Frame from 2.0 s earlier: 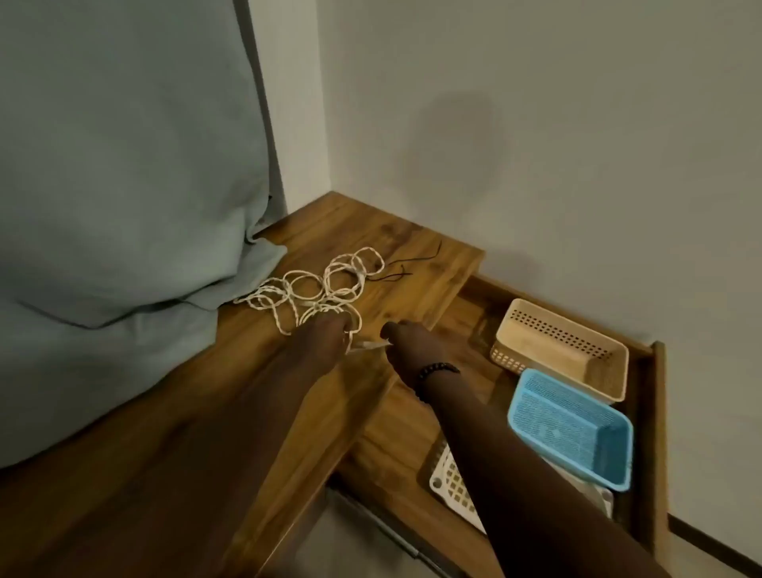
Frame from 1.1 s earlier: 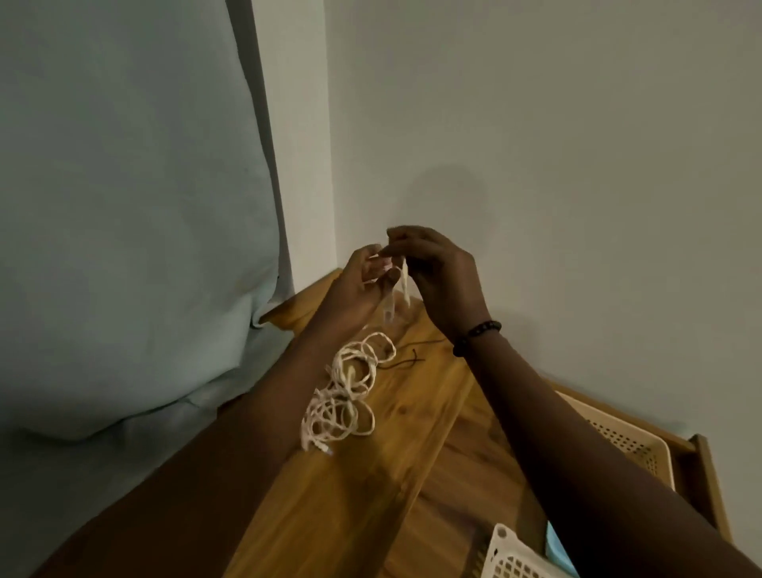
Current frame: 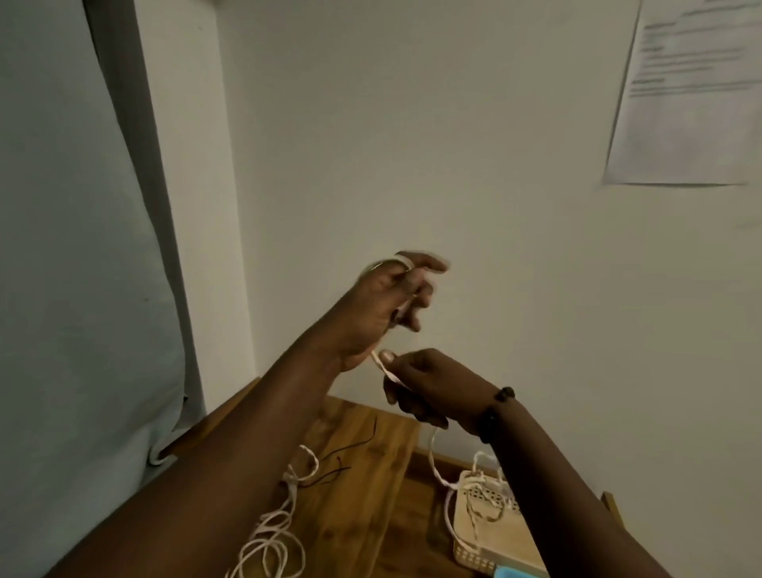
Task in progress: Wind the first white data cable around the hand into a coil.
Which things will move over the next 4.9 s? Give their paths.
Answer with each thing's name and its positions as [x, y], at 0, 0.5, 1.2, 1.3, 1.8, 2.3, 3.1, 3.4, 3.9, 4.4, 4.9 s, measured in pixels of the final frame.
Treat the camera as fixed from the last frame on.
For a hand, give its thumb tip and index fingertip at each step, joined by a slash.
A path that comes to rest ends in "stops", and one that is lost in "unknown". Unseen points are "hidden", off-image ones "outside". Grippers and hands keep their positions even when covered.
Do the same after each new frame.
white data cable: [387, 369] [489, 398] [464, 374] [484, 362] [423, 390] [434, 358] [520, 413] [440, 342] [428, 369] [430, 311] [461, 371]
left hand: [417, 269]/[441, 272] [479, 302]/[476, 324] [475, 331]/[460, 395] [496, 345]/[470, 404] [440, 316]/[436, 343] [425, 359]/[407, 371] [565, 436]/[550, 484] [445, 282]/[459, 285] [425, 336]/[444, 387] [470, 316]/[470, 305] [492, 371]/[476, 399]
right hand: [384, 352]/[389, 399] [463, 303]/[457, 329] [472, 364]/[480, 357] [488, 340]/[494, 341] [431, 400]/[441, 394] [474, 361]/[474, 379] [530, 383]/[519, 381] [438, 424]/[433, 434] [456, 333]/[461, 333] [416, 421]/[418, 447] [464, 346]/[466, 344]

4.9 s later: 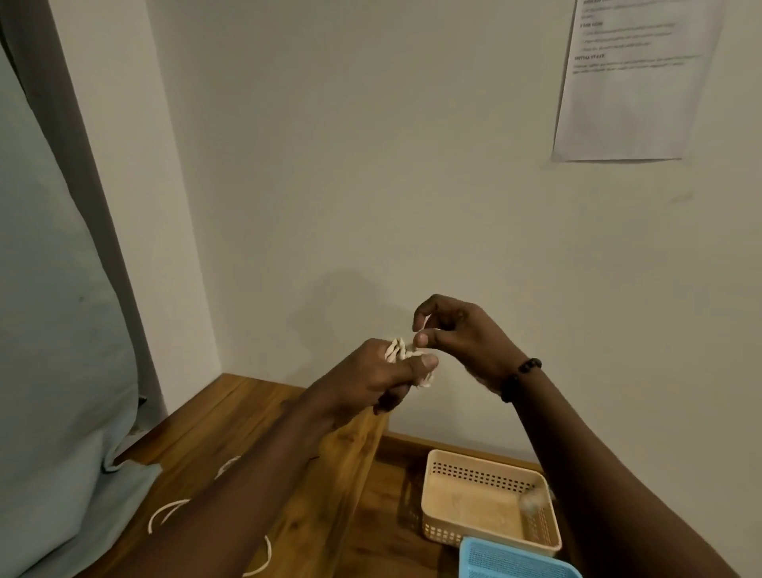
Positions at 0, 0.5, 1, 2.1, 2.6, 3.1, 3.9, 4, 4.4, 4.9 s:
white data cable: [405, 355] [411, 327] [399, 333] [378, 331] [377, 327] [353, 316] [386, 354] [404, 374] [350, 271] [375, 355]
left hand: [434, 353]/[419, 382] [399, 305]/[418, 340] [392, 300]/[416, 354] [393, 330]/[411, 341] [355, 310]/[366, 353] [370, 319]/[378, 345] [413, 344]/[406, 385] [407, 322]/[421, 394] [385, 263]/[396, 262] [379, 315]/[402, 341]
right hand: [407, 329]/[413, 327] [415, 317]/[387, 339] [409, 340]/[401, 335] [419, 345]/[436, 306] [428, 390]/[409, 378] [445, 296]/[439, 308] [409, 365]/[413, 360] [410, 344]/[431, 337] [365, 389]/[373, 412] [400, 323]/[410, 330]

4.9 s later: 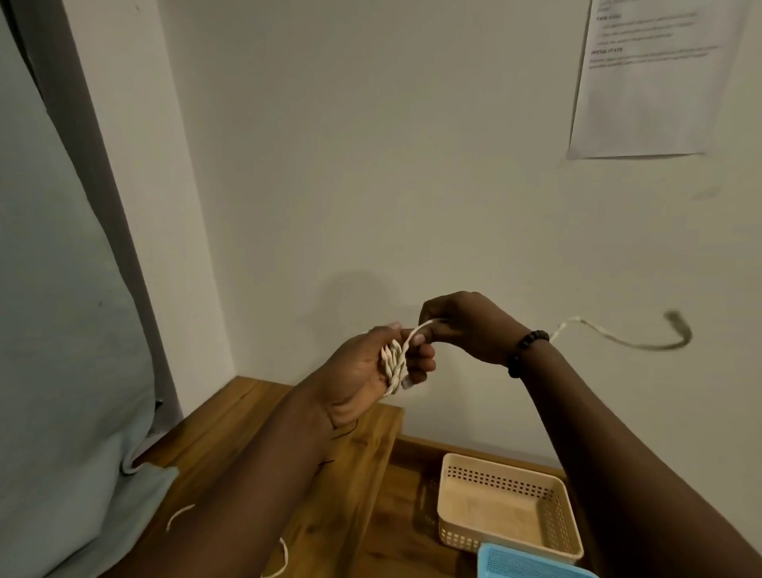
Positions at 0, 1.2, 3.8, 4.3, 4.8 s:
white data cable: [395, 362] [441, 310] [418, 349] [420, 351] [425, 340]
left hand: [399, 322]/[423, 348] [444, 285]/[451, 335] [388, 294]/[462, 337] [405, 327]/[450, 339] [435, 337]/[406, 321]
right hand: [419, 330]/[430, 337] [415, 340]/[417, 328] unknown

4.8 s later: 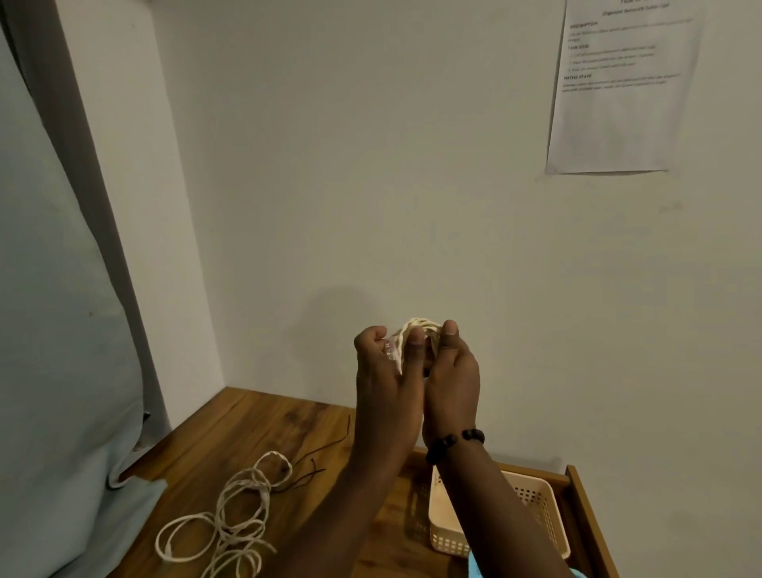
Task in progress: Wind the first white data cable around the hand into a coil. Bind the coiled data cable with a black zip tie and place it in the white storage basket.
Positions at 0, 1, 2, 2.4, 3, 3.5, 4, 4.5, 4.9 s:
white data cable: [412, 340] [343, 391] [306, 505] [286, 501] [271, 462] [265, 464] [270, 459] [281, 425] [295, 432]
black zip tie: [300, 479] [300, 479] [300, 479] [300, 479] [311, 472] [305, 445] [298, 434] [301, 439] [287, 423]
left hand: [421, 335]/[394, 322] [334, 357]/[331, 366] [301, 475]/[308, 497] [275, 476]/[282, 485] [255, 443]/[265, 456] [246, 443]/[251, 451] [256, 439]/[259, 445] [272, 414]/[270, 415] [276, 417]/[281, 418]
right hand: [453, 323]/[419, 340] [366, 364]/[346, 374] [320, 475]/[314, 495] [295, 472]/[290, 496] [323, 463]/[324, 463] [313, 468]/[314, 463] [305, 437]/[302, 436] [292, 433]/[302, 434] [289, 441]/[302, 440]

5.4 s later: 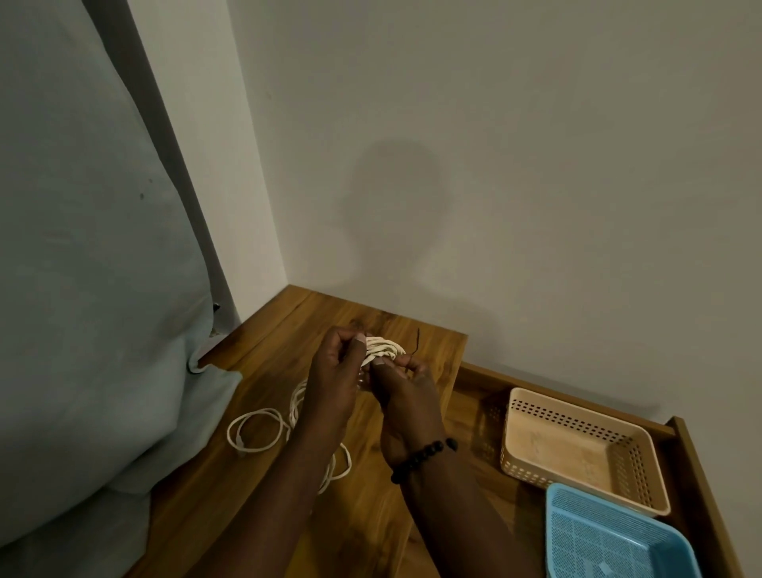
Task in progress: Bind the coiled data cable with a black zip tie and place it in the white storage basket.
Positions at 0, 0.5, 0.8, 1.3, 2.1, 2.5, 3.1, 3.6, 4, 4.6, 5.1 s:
white data cable: [380, 353] [389, 339] [398, 332] [408, 315] [413, 313] [414, 312] [413, 316] [421, 321] [418, 326] [447, 343] [433, 349]
black zip tie: [380, 331] [394, 317] [409, 301] [418, 293] [425, 291] [425, 290] [420, 296] [422, 300] [424, 302] [456, 319] [448, 315]
left hand: [360, 336]/[368, 335] [374, 316]/[379, 311] [391, 310]/[394, 301] [402, 297]/[402, 288] [414, 296]/[416, 287] [418, 294]/[419, 287] [418, 299]/[421, 292] [420, 295]/[423, 288] [420, 307]/[424, 293] [447, 300]/[452, 294] [446, 318]/[437, 316]
right hand: [371, 364]/[389, 354] [409, 331]/[411, 318] [416, 313]/[416, 302] [424, 305]/[424, 291] [435, 306]/[433, 291] [438, 307]/[436, 290] [429, 310]/[427, 296] [430, 305]/[444, 282] [429, 310]/[428, 292] [460, 292]/[457, 295] [448, 302]/[438, 318]

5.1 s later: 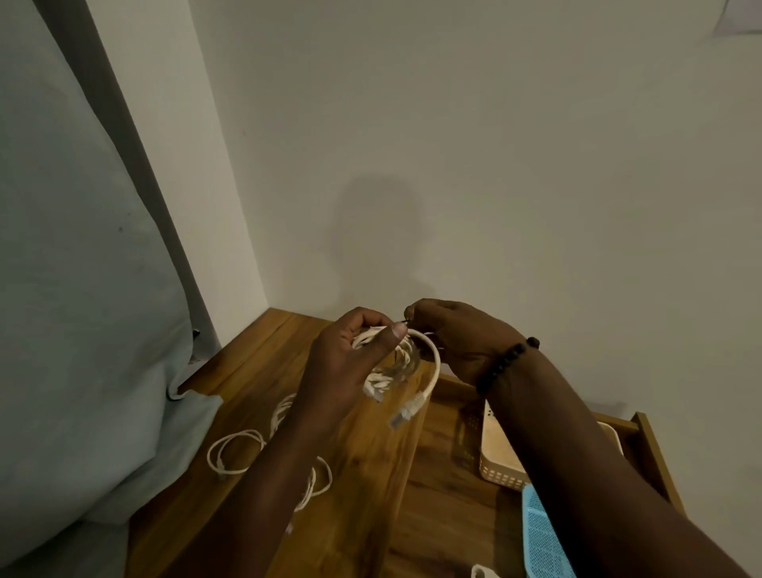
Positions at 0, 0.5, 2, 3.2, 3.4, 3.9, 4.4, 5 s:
white data cable: [393, 356] [389, 363] [398, 374] [418, 376] [424, 379] [418, 370] [411, 370] [413, 363]
black zip tie: [404, 324] [399, 333] [406, 344] [420, 362] [424, 362] [410, 350] stops
left hand: [399, 327]/[395, 326] [388, 323]/[405, 330] [404, 338]/[403, 344] [446, 368]/[427, 349] [446, 367]/[431, 354] [421, 342]/[402, 352] [414, 346]/[395, 353] [409, 343]/[394, 349]
right hand: [406, 313]/[398, 328] [414, 309]/[407, 315] [411, 329]/[406, 337] [422, 359]/[413, 363] [428, 358]/[420, 360] [395, 403]/[408, 375] [385, 409]/[399, 380] [407, 371]/[386, 378]

